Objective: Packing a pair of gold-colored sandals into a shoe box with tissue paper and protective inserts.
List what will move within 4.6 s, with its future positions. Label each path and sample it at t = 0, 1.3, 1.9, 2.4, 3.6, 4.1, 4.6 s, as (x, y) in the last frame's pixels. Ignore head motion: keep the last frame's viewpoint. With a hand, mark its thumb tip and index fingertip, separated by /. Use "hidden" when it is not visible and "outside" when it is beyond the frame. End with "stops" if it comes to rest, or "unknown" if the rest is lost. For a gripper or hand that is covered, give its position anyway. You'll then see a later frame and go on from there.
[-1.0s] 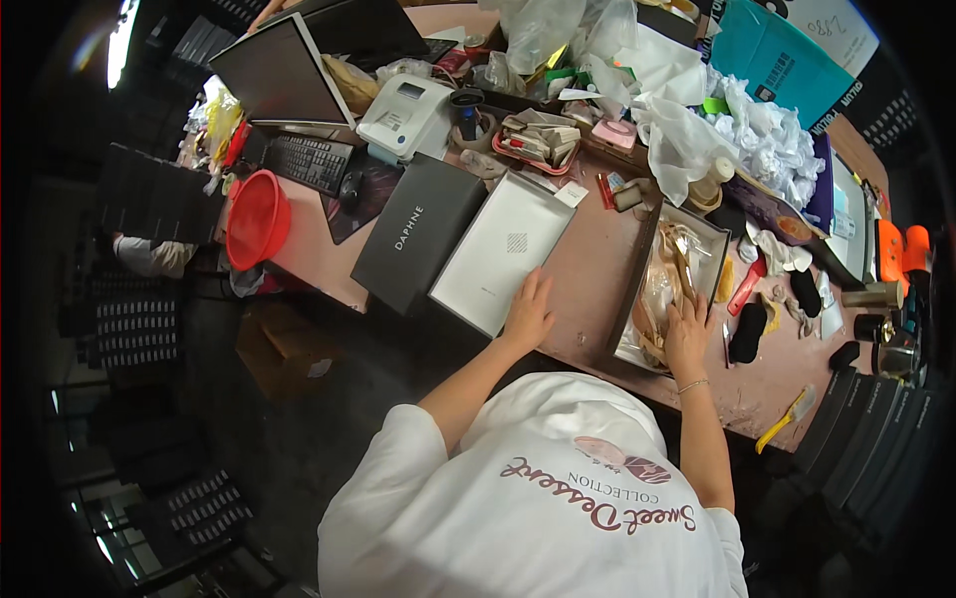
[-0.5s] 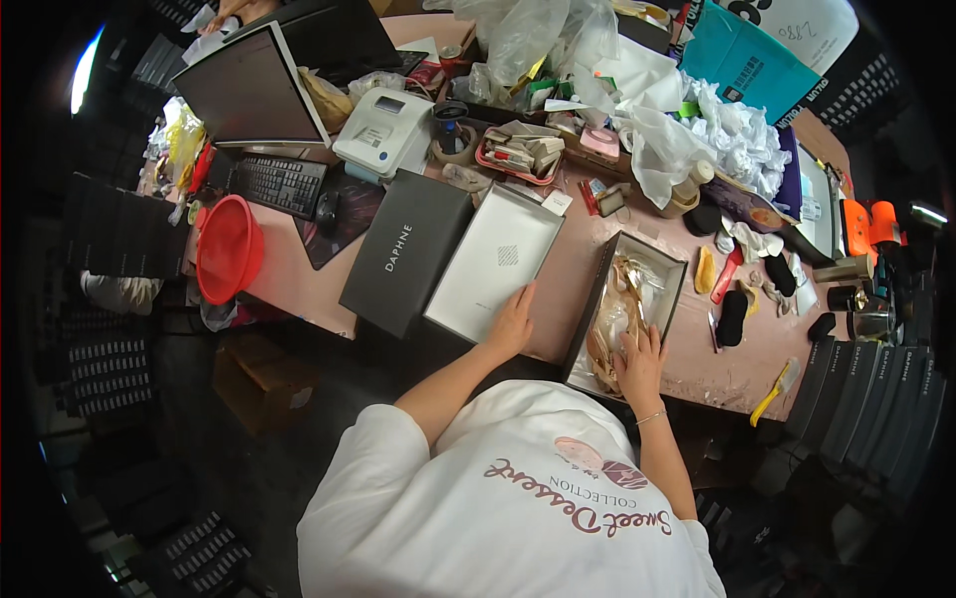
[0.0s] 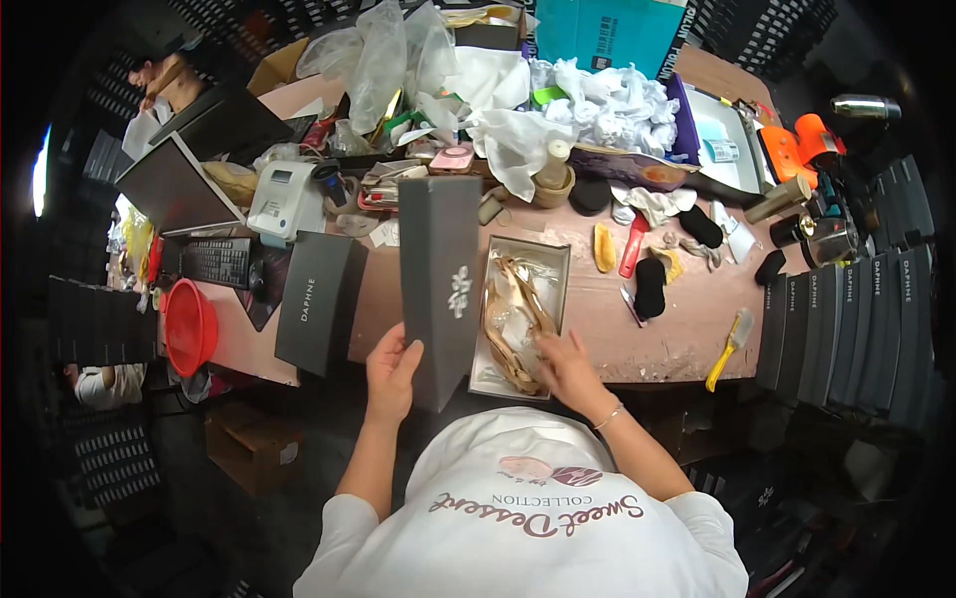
dark gray shoe box lid with white logo: (442, 290) (535, 310) (747, 522) outside hidden hidden hidden
shoe box base holding gold sandals: (520, 318) (528, 329) (759, 491) outside hidden hidden hidden
left hand: (419, 346)/(422, 322) (488, 336)/(500, 339) (672, 478)/(709, 444) (724, 475)/(731, 467) (710, 470)/(721, 447) (609, 398)/(598, 377) (308, 366)/(325, 365)
right hand: (538, 372)/(536, 348) (545, 362)/(574, 335) (697, 557)/(708, 533) outside (629, 509)/(623, 508) (652, 485)/(649, 487) (614, 417)/(611, 401)

